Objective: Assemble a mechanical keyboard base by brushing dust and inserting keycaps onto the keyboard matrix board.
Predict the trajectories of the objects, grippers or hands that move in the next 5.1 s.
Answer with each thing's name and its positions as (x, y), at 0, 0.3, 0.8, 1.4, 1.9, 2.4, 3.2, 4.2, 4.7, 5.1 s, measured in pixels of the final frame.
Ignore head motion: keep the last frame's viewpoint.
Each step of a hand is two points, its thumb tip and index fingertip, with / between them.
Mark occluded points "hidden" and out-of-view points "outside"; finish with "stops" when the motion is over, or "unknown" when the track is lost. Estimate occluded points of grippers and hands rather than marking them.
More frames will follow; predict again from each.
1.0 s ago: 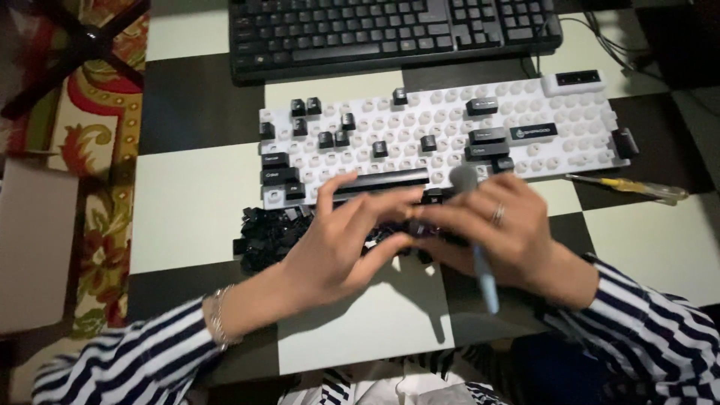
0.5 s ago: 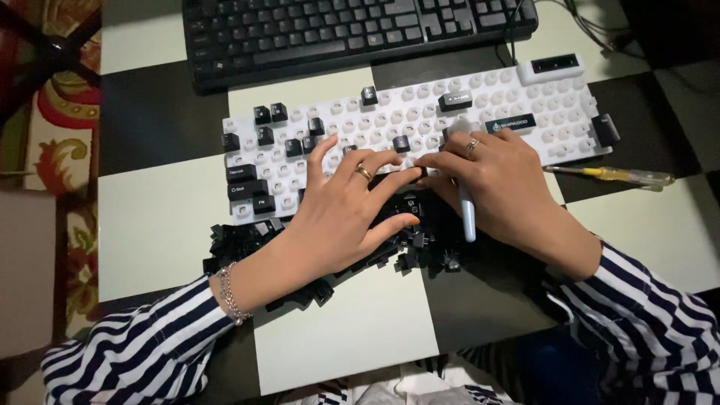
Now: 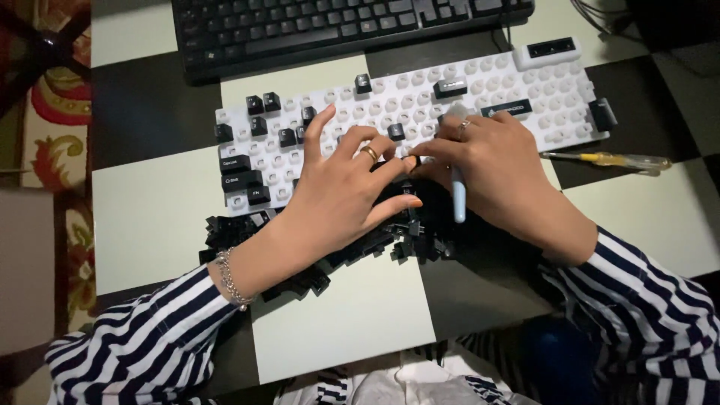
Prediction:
light blue brush with grey bristles: (458, 165) (474, 166) (498, 189) (452, 191) (410, 220) (433, 199) (424, 273) (387, 280) (394, 276) (400, 274)
left hand: (418, 208)/(402, 164) (417, 206)/(401, 165) (417, 216)/(405, 157) (310, 303)/(251, 186) (335, 295)/(290, 201) (324, 242)/(324, 218) (347, 262)/(342, 243) (332, 233)/(325, 197) (338, 247)/(344, 222) (344, 259)/(349, 232)
right hand: (427, 171)/(422, 154) (439, 173)/(427, 145) (474, 193)/(456, 175) (411, 229)/(392, 184) (381, 256)/(357, 220) (393, 211)/(383, 197) (397, 327)/(411, 273) (372, 315)/(371, 284) (382, 312)/(384, 282) (384, 310)/(380, 285)

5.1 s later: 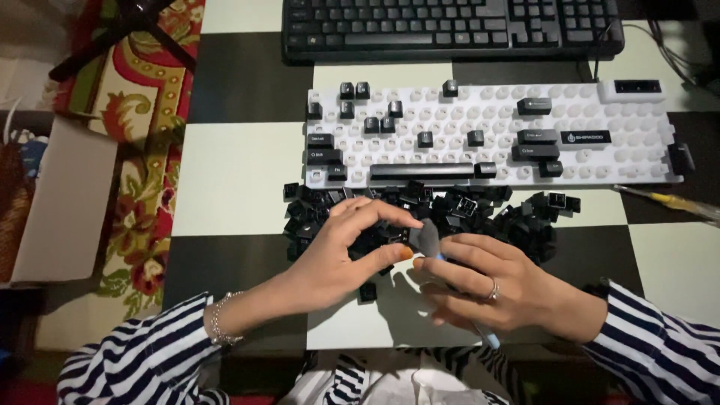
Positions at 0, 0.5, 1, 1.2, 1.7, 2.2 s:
light blue brush with grey bristles: (456, 285) (456, 288) (461, 280) (454, 289) (485, 254) (522, 242)
black keycap: (411, 237) (413, 236) (414, 231) (414, 233) (404, 209) (419, 227)
left hand: (407, 257)/(414, 231) (406, 253)/(413, 230) (407, 251)/(413, 228) (406, 250)/(413, 228) (403, 230)/(400, 200) (410, 246)/(417, 214)
right hand: (431, 317)/(433, 291) (429, 313)/(438, 292) (438, 302)/(442, 285) (431, 307)/(443, 290) (446, 254)/(453, 241) (455, 233)/(457, 203)

